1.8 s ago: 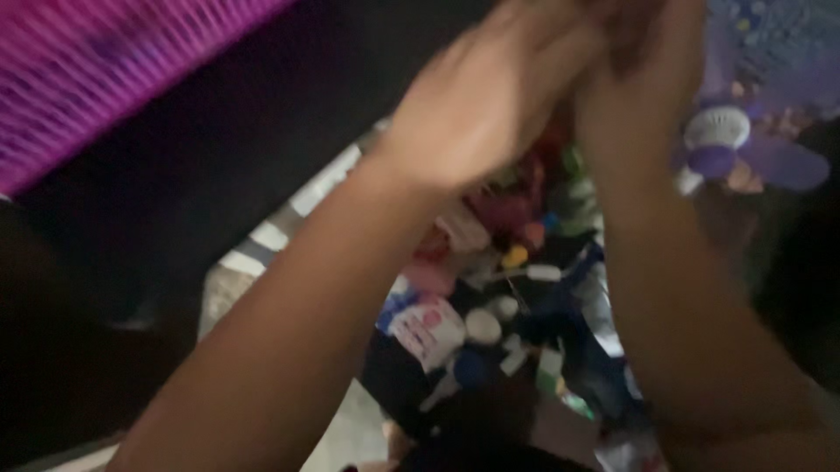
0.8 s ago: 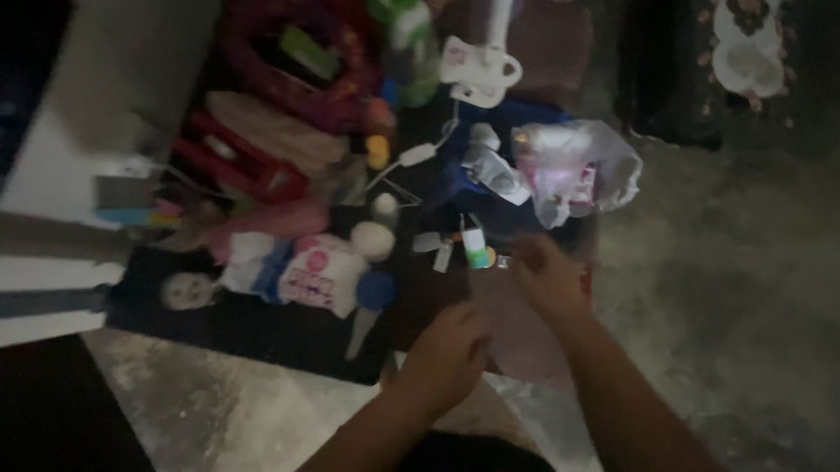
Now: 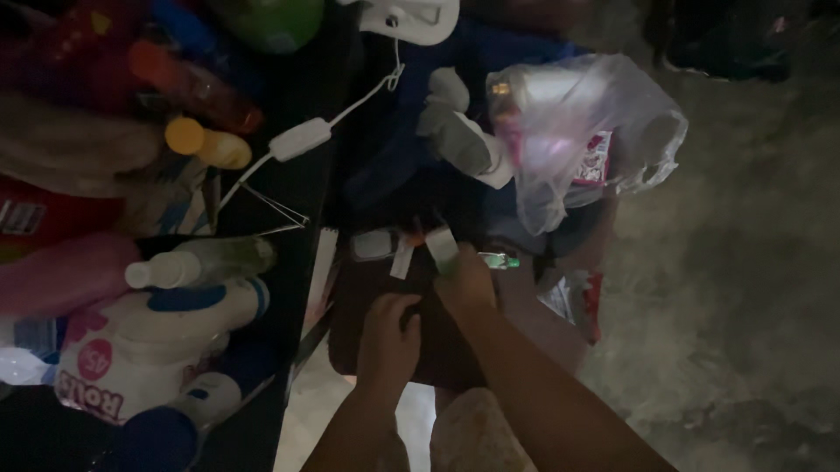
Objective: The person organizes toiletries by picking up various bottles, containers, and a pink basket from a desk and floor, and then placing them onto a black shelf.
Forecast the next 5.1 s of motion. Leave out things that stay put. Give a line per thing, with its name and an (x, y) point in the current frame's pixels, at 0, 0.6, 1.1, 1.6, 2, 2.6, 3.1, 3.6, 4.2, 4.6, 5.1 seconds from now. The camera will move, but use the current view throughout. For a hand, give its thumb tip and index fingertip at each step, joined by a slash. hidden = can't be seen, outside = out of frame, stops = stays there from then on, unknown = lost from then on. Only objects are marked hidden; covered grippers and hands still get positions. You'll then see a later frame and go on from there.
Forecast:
small green and white carton: (444, 250) (464, 300) (478, 318) stops
clear bottle with orange cap: (382, 244) (382, 244) (382, 244) (398, 229) (458, 231) outside hidden outside hidden hidden hidden
left hand: (416, 317)/(414, 298) (464, 328)/(414, 270) (422, 263)/(417, 239) (396, 243)/(390, 214) (468, 246)/(450, 217) (411, 427)/(528, 272) outside/(770, 453) (696, 423)/(835, 331) unknown
right hand: (439, 277)/(455, 250) (470, 328)/(484, 303) (493, 268)/(494, 239) (481, 254)/(477, 225) (483, 239)/(481, 208) (825, 396)/outside outside outside unknown

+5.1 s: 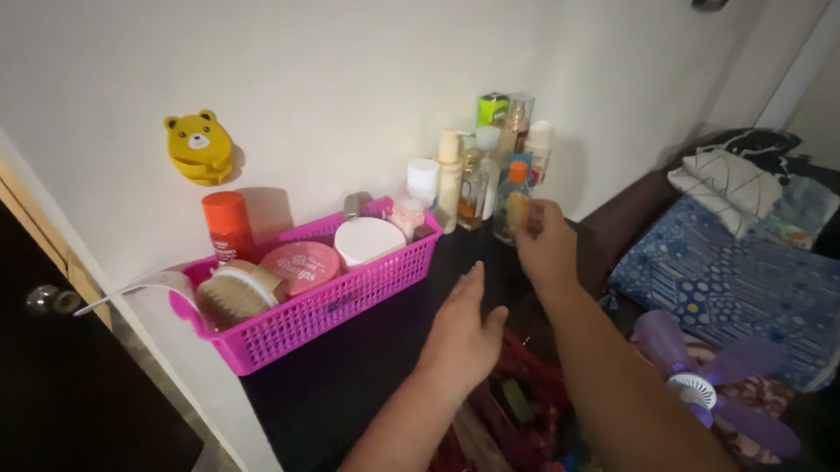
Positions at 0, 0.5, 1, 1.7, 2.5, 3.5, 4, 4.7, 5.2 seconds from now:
clear bottle with orange cap: (513, 205) (517, 202) hidden hidden hidden hidden hidden hidden (491, 210)
small blue bottle: (571, 449) (571, 449) (571, 449) (571, 449) (588, 469) outside outside hidden hidden
left hand: (500, 309)/(475, 261) (506, 317)/(482, 276) (562, 403)/(572, 361) outside outside outside outside outside outside
right hand: (515, 224)/(532, 204) (513, 223)/(533, 208) (596, 386)/(617, 361) outside (607, 455)/(594, 439) outside outside outside outside/(515, 465)

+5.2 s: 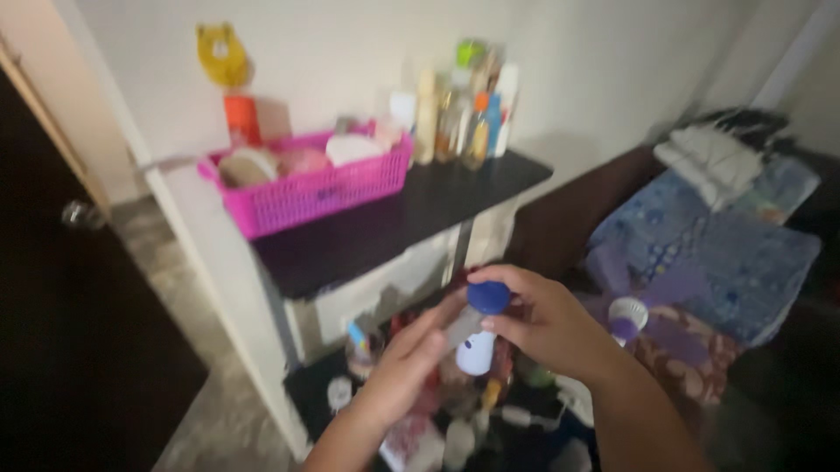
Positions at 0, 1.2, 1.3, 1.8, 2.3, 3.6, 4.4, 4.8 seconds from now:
white nebulizer with blue cap: (480, 328) (370, 167) stops
Tostitos glass jar holding nail files: (364, 350) (364, 350) (365, 348) (372, 336) (378, 324) (537, 128) hidden hidden
left hand: (461, 340)/(464, 292) (371, 203)/(344, 169) (356, 245)/(336, 213) (358, 391)/(349, 360) (367, 365)/(364, 335) (511, 223)/(492, 213) (488, 268)/(496, 241) (416, 391)/(415, 363)
right hand: (485, 323)/(473, 283) (394, 208)/(403, 170) (409, 217)/(424, 199) (371, 356)/(363, 330) (382, 328)/(375, 316) (551, 120)/(549, 113) (497, 241)/(505, 217) (468, 367)/(465, 346)

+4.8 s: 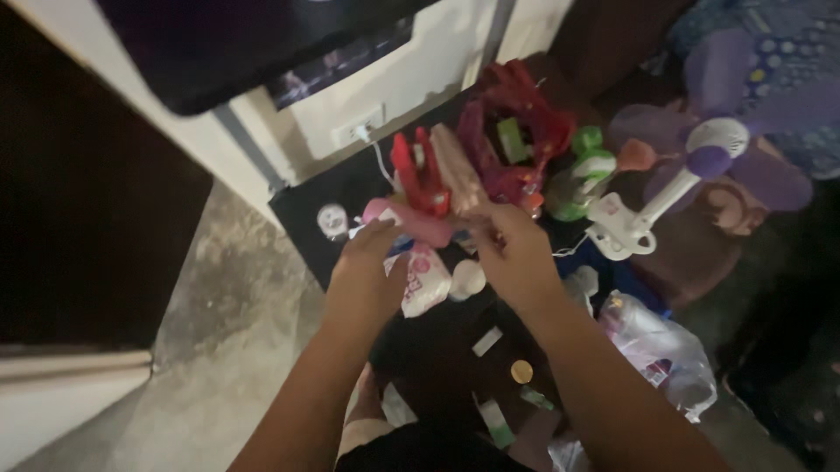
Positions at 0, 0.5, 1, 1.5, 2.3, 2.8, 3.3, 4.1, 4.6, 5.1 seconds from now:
white device with blue band: (466, 278) (450, 283) (456, 285) (477, 207) outside outside outside outside stops
left hand: (405, 260)/(405, 227) (421, 299)/(417, 268) (452, 323)/(437, 257) (488, 256)/(475, 191) outside outside outside outside outside outside
right hand: (472, 236)/(472, 211) (459, 277)/(448, 262) (464, 300)/(447, 255) (465, 255)/(470, 191) outside outside outside outside outside outside

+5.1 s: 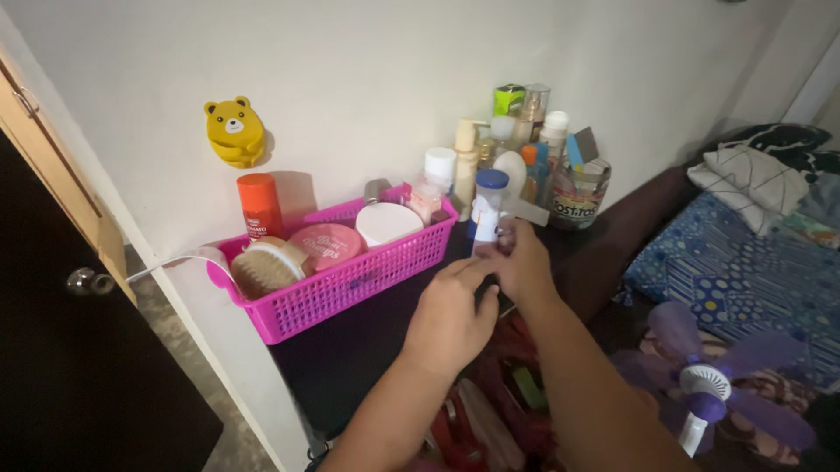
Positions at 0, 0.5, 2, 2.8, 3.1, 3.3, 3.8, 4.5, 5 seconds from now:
white nebulizer with blue cap: (487, 214) (487, 199) hidden hidden (473, 181) stops
small clear spray bottle: outside outside outside outside (589, 443) (573, 335) (476, 222) (462, 191) hidden
left hand: (492, 291)/(493, 265) (489, 296)/(487, 270) outside outside outside (534, 419)/(535, 359) (463, 313)/(451, 265) (472, 312)/(455, 268) (478, 350)/(482, 316)
right hand: (482, 251)/(503, 227) (474, 232)/(502, 229) outside/(559, 448) outside (590, 463)/(608, 398) (577, 354)/(597, 279) (472, 220)/(490, 187) (457, 222)/(475, 208) (483, 251)/(499, 236)

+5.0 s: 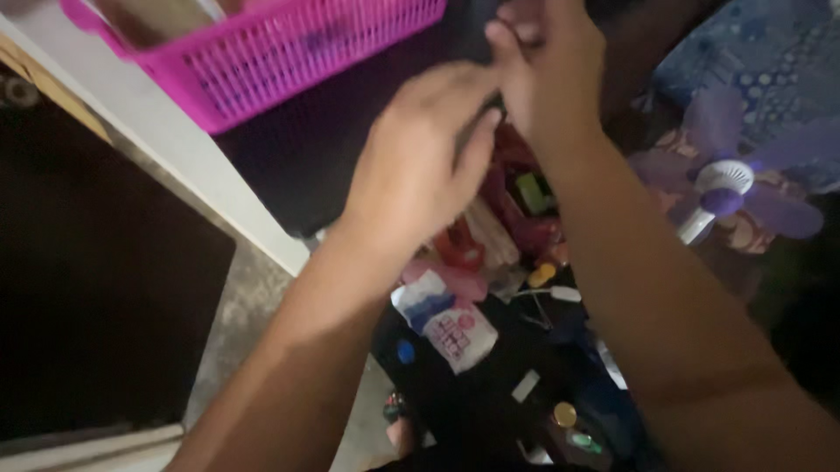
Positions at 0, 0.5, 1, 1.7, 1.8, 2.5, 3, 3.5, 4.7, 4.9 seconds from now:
pink oblong case: (450, 279) (450, 279) (440, 287) (465, 275) (473, 272) (321, 104) (312, 91) (281, 106) stops
left hand: (484, 131)/(494, 84) (429, 315)/(430, 292) (423, 324)/(420, 303) (439, 302)/(436, 273) (447, 303)/(444, 260) (287, 146)/(230, 80) (279, 137)/(229, 86) (380, 240)/(372, 201) (520, 323)/(525, 309) (533, 315)/(541, 297)
right hand: (498, 18)/outside (457, 325)/(461, 299) (462, 313)/(471, 288) (497, 299)/(488, 259) (501, 284)/(496, 242) (385, 117)/(363, 34) (364, 102)/(349, 34) (485, 150)/(507, 102) (575, 266)/(588, 252) (563, 268)/(572, 265)

